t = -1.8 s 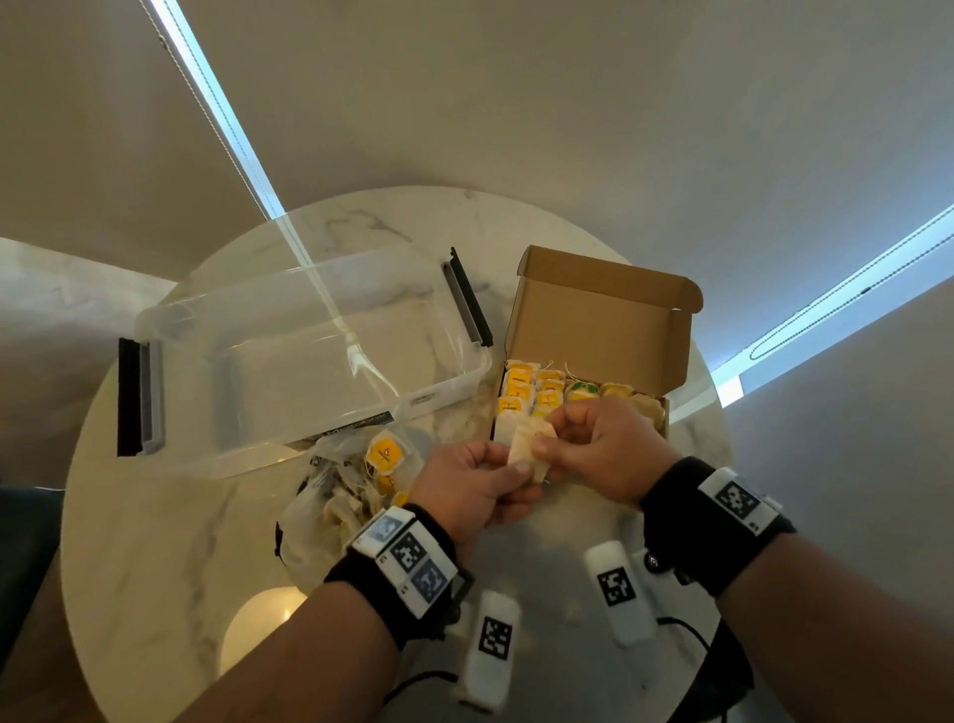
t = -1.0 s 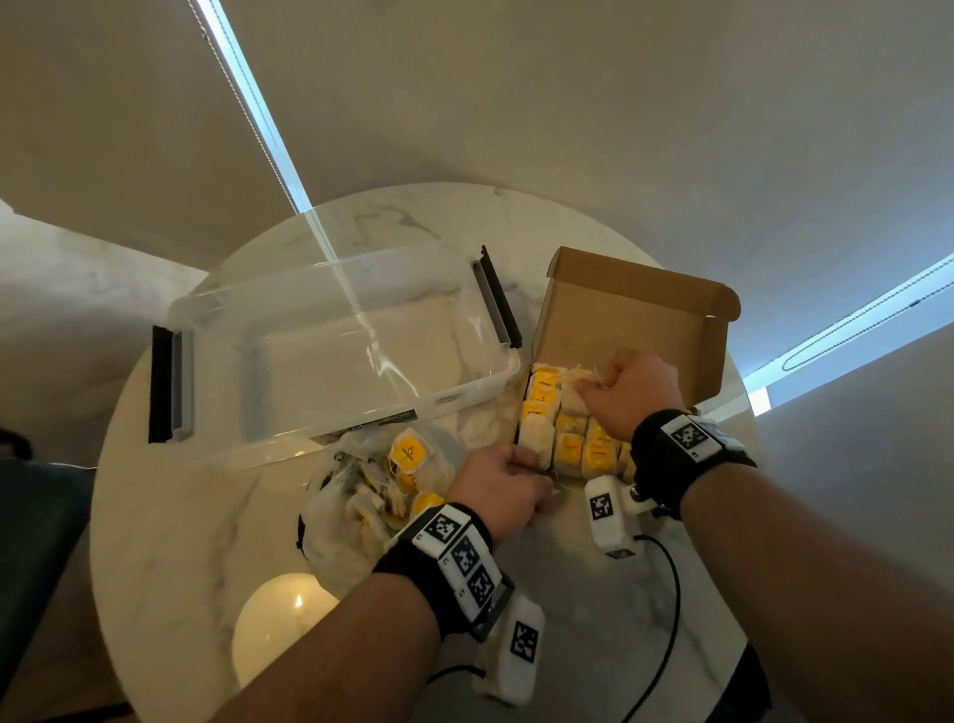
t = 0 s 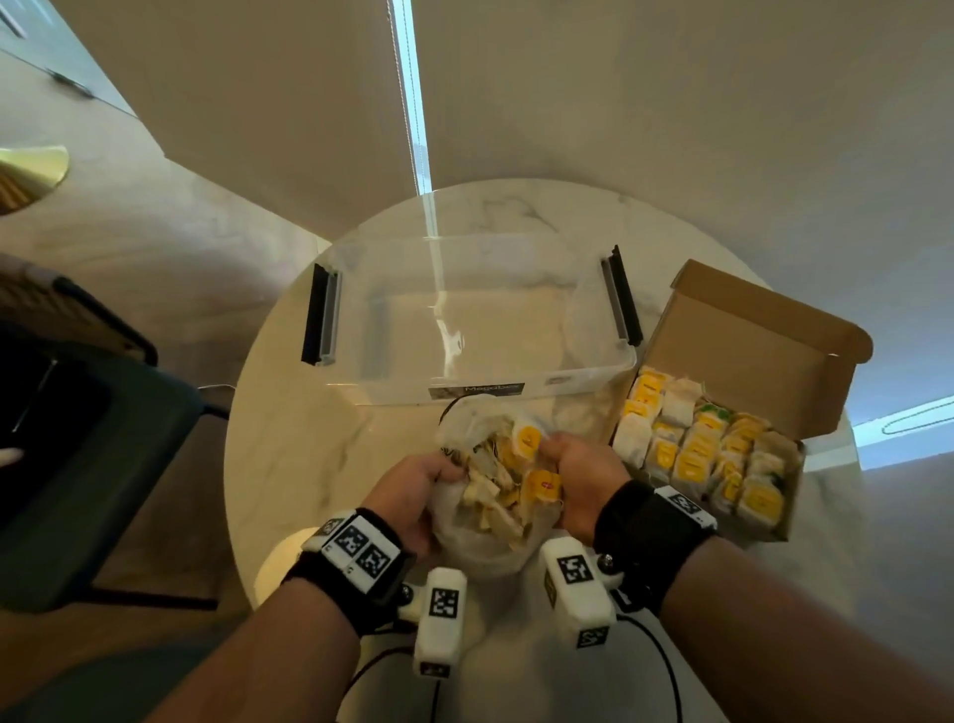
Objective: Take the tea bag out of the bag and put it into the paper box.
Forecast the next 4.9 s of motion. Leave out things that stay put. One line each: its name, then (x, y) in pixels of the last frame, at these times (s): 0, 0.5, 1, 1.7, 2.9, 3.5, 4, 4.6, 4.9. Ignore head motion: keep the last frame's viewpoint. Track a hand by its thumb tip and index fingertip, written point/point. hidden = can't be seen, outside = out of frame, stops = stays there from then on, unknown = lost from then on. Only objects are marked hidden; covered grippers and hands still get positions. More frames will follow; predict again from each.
clear plastic bag of tea bags: (495, 484) (491, 470) (480, 484) (486, 482) (450, 464) stops
bunch of tea bags: hidden hidden (500, 472) (527, 473) (676, 480) (671, 487) (607, 479) (601, 480) (608, 459)
white tea bag with yellow tag: hidden hidden hidden hidden hidden (722, 440) (715, 426) (687, 398) (712, 393)
white tea bag with yellow tag: hidden hidden hidden hidden hidden hidden (634, 488) (629, 490) (641, 466)
left hand: (471, 477)/(492, 482) (460, 423)/(495, 426) (458, 411)/(468, 425) (450, 423)/(456, 430) (681, 410)/(734, 453) (724, 485)/(718, 464) (633, 475)/(638, 445) (626, 473)/(630, 447) (634, 447)/(641, 426)
right hand: (531, 445)/(519, 445) (534, 431)/(507, 435) (500, 471)/(490, 436) (512, 482)/(527, 462) (693, 477)/(713, 458) (731, 438)/(724, 435) (715, 428)/(727, 414) (686, 391)/(713, 388) (672, 422)/(690, 444)

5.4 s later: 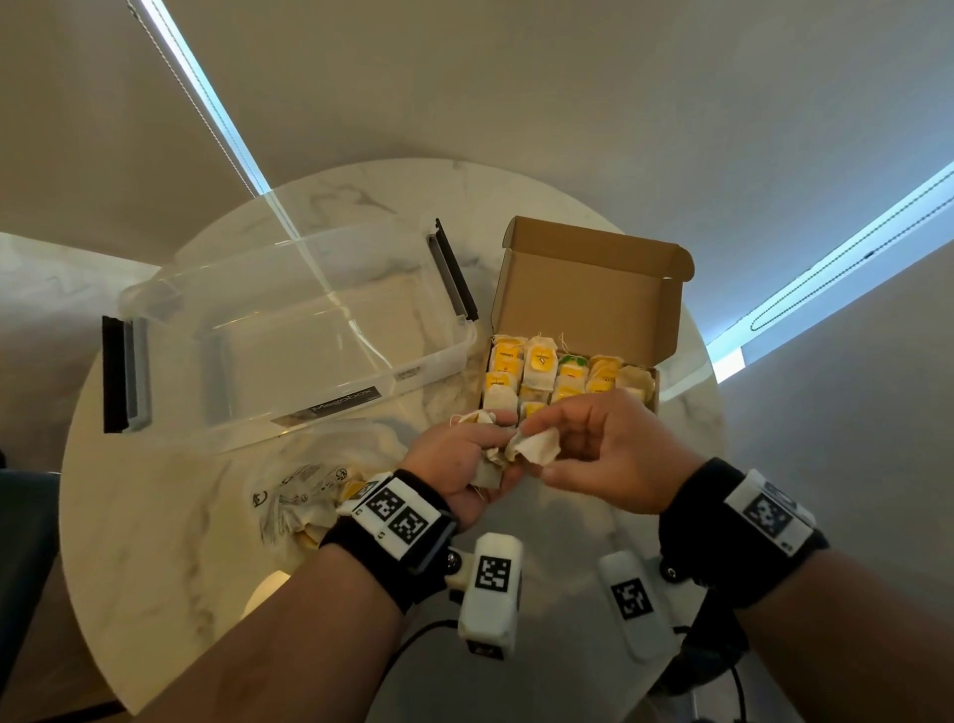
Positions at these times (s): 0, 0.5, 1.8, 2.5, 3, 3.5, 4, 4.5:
bunch of tea bags: (486, 452) (496, 443) (485, 456) (469, 442) (489, 454) (465, 455) (456, 459) (466, 454)
white tea bag with yellow tag: (535, 444) (545, 402) (535, 378) hidden hidden hidden hidden hidden
white tea bag with yellow tag: hidden hidden (526, 427) (536, 377) stops
white tea bag with yellow tag: hidden hidden hidden hidden (504, 423) (552, 395) (529, 395) (517, 396)
left hand: (517, 433)/(520, 416) (537, 429)/(542, 409) (520, 448)/(515, 431) (469, 387)/(512, 403) (492, 390)/(529, 407) (498, 445)/(495, 421) (488, 447)/(482, 426) (499, 431)/(502, 420)
right hand: (535, 468)/(518, 441) (549, 392)/(544, 402) (521, 427)/(525, 435) (522, 376)/(549, 378) (503, 426)/(505, 442) (564, 395)/(575, 396) (536, 391)/(548, 381) (499, 423)/(513, 398)

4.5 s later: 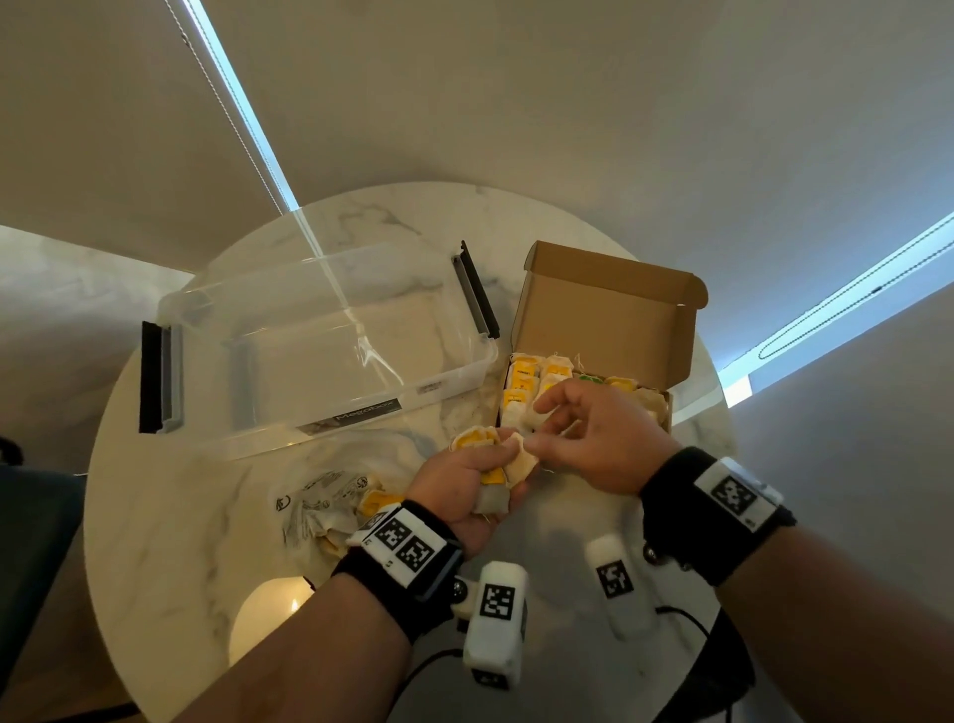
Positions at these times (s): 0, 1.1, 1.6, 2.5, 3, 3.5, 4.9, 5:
bunch of tea bags: (486, 467) (476, 468) (496, 473) (510, 480) (499, 477) (543, 469) stops
white tea bag with yellow tag: (519, 458) (551, 427) stops
white tea bag with yellow tag: hidden hidden (516, 439) (614, 400) (589, 380) stops
left hand: (519, 446)/(522, 435) (494, 452)/(510, 447) (504, 418)/(540, 440) (516, 453)/(540, 455) (506, 450)/(530, 448) (561, 435)/(582, 440) (552, 406)/(577, 428) (558, 398)/(583, 428)
right hand: (520, 437)/(533, 415) (553, 412)/(551, 408) (536, 446)/(545, 436) (616, 390)/(622, 386) (589, 370)/(603, 365) (562, 432)/(563, 436) (562, 407)/(560, 421) (565, 412)/(563, 425)

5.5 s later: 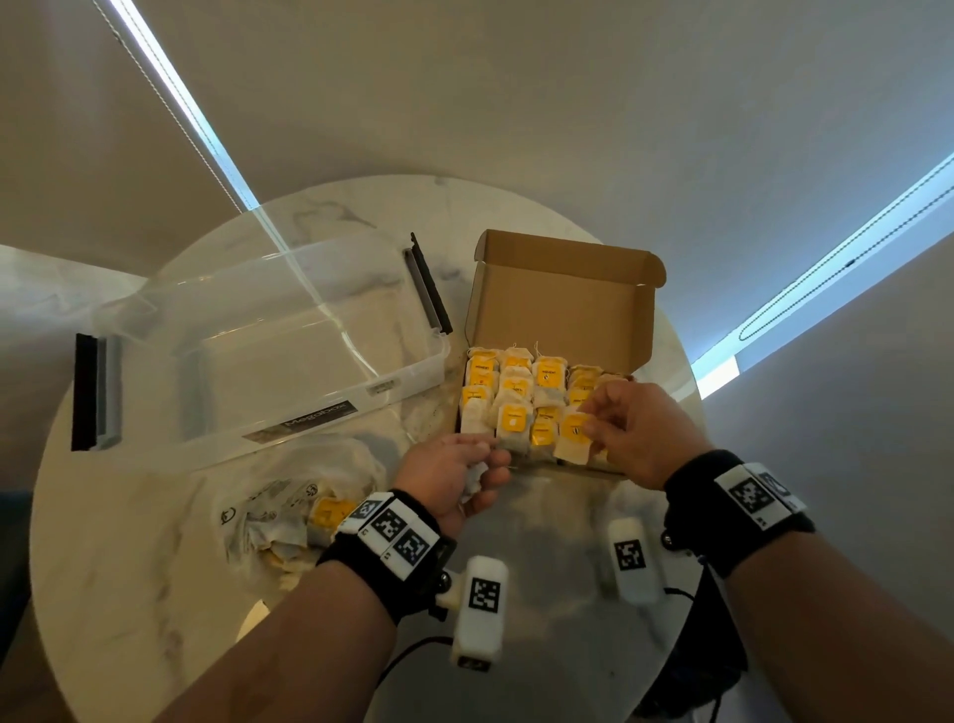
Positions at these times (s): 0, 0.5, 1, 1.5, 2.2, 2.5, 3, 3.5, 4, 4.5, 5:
white tea bag with yellow tag: (574, 437) (544, 399) (547, 390) stops
white tea bag with yellow tag: hidden hidden hidden (509, 453) (546, 446) (549, 425) (545, 421) (543, 413) (543, 413) (543, 413) hidden
white tea bag with yellow tag: hidden hidden hidden (491, 500) (501, 511) (485, 506) (482, 487) (496, 488) (528, 469) (556, 448) (547, 436)
left hand: (484, 446)/(498, 440) (484, 438)/(499, 439) (478, 398)/(529, 415) (508, 425)/(534, 449) (532, 468)/(537, 463) (511, 464)/(521, 463) (461, 410)/(523, 441) (497, 420)/(520, 410) (522, 458)/(524, 462) (529, 522)/(530, 512) (505, 528)/(506, 519)
right hand: (581, 422)/(580, 419) (555, 390)/(554, 393) (490, 456)/(497, 443) (528, 451)/(536, 445) (556, 440)/(561, 443) (553, 416)/(554, 409) (547, 394)/(569, 391) (498, 474)/(499, 472) (533, 450)/(540, 451) (556, 444)/(557, 435) (538, 438)/(572, 415)

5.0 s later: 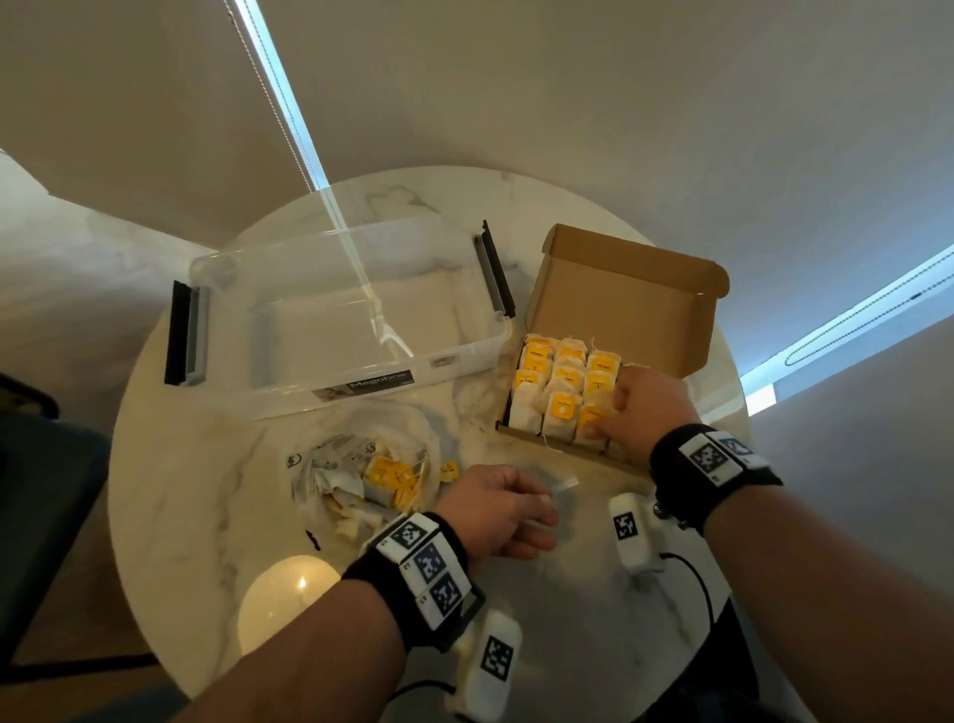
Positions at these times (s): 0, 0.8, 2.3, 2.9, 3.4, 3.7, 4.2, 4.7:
clear plastic bag of tea bags: (364, 477) (355, 496) (351, 498) (336, 482) stops
bunch of tea bags: hidden hidden (390, 509) (433, 489) (506, 485) (541, 483) (518, 478) (514, 490)
white tea bag with yellow tag: hidden hidden hidden hidden hidden (604, 468) (658, 450) (646, 453)
left hand: (550, 505)/(551, 496) (350, 489)/(350, 487) (334, 469)/(372, 485) (338, 422)/(312, 412) (521, 449)/(552, 446) (547, 466)/(573, 449) (524, 458)/(540, 449) (530, 472)/(533, 454)
right hand: (584, 428)/(620, 409) (399, 422)/(405, 447) (402, 522)/(396, 494) (445, 502)/(438, 481) (536, 457)/(528, 450) (600, 473)/(592, 459) (668, 450)/(668, 446) (657, 449)/(651, 445)

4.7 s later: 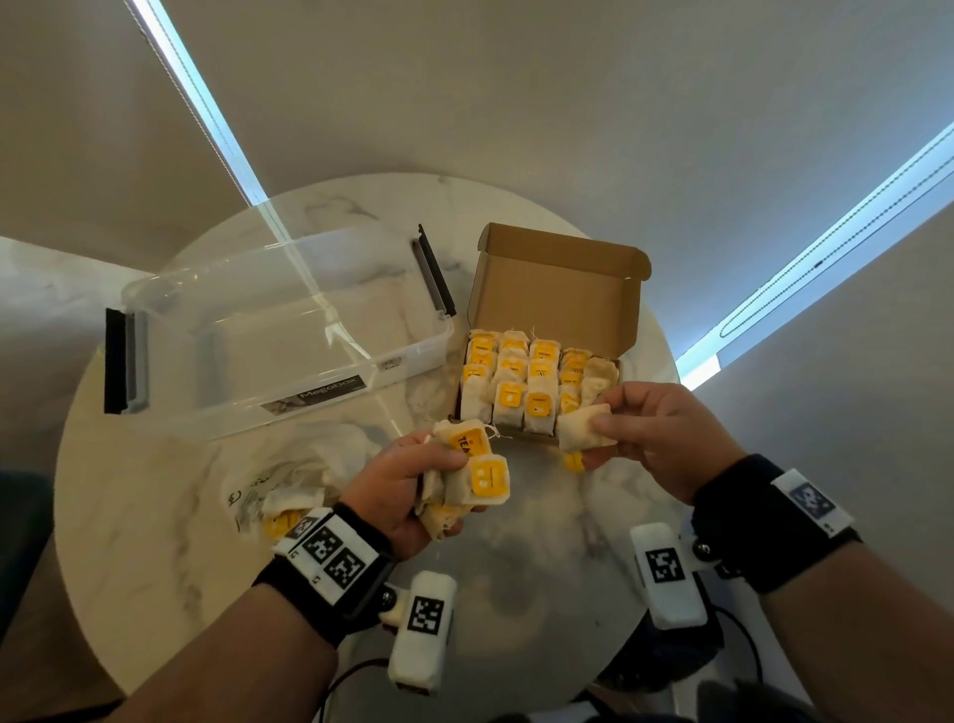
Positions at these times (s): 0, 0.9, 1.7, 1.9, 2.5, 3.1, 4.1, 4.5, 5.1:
bunch of tea bags: (462, 474) (520, 464) (469, 466) (484, 485) (499, 521) (484, 451) (508, 465) (493, 460) (484, 438)
white tea bag with yellow tag: (583, 428) (588, 430) (517, 430) (535, 452) (549, 499) (575, 369) (575, 354) (575, 354) hidden
white tea bag with yellow tag: hidden hidden hidden hidden hidden (488, 427) (522, 419) (579, 393) (575, 366)
left hand: (474, 456)/(478, 439) (560, 486)/(566, 442) (497, 487)/(508, 451) (513, 508)/(528, 472) (522, 538)/(538, 507) (509, 450)/(507, 421) (543, 453)/(531, 421) (517, 451)/(504, 408) (504, 423)/(498, 408)
right hand: (592, 423)/(587, 420) (588, 360)/(511, 405) (556, 473)/(552, 433) (542, 461)/(556, 425) (549, 508)/(558, 496) (585, 359)/(580, 363) (526, 421)/(533, 416) (585, 384)/(573, 386) (568, 344)/(593, 344)

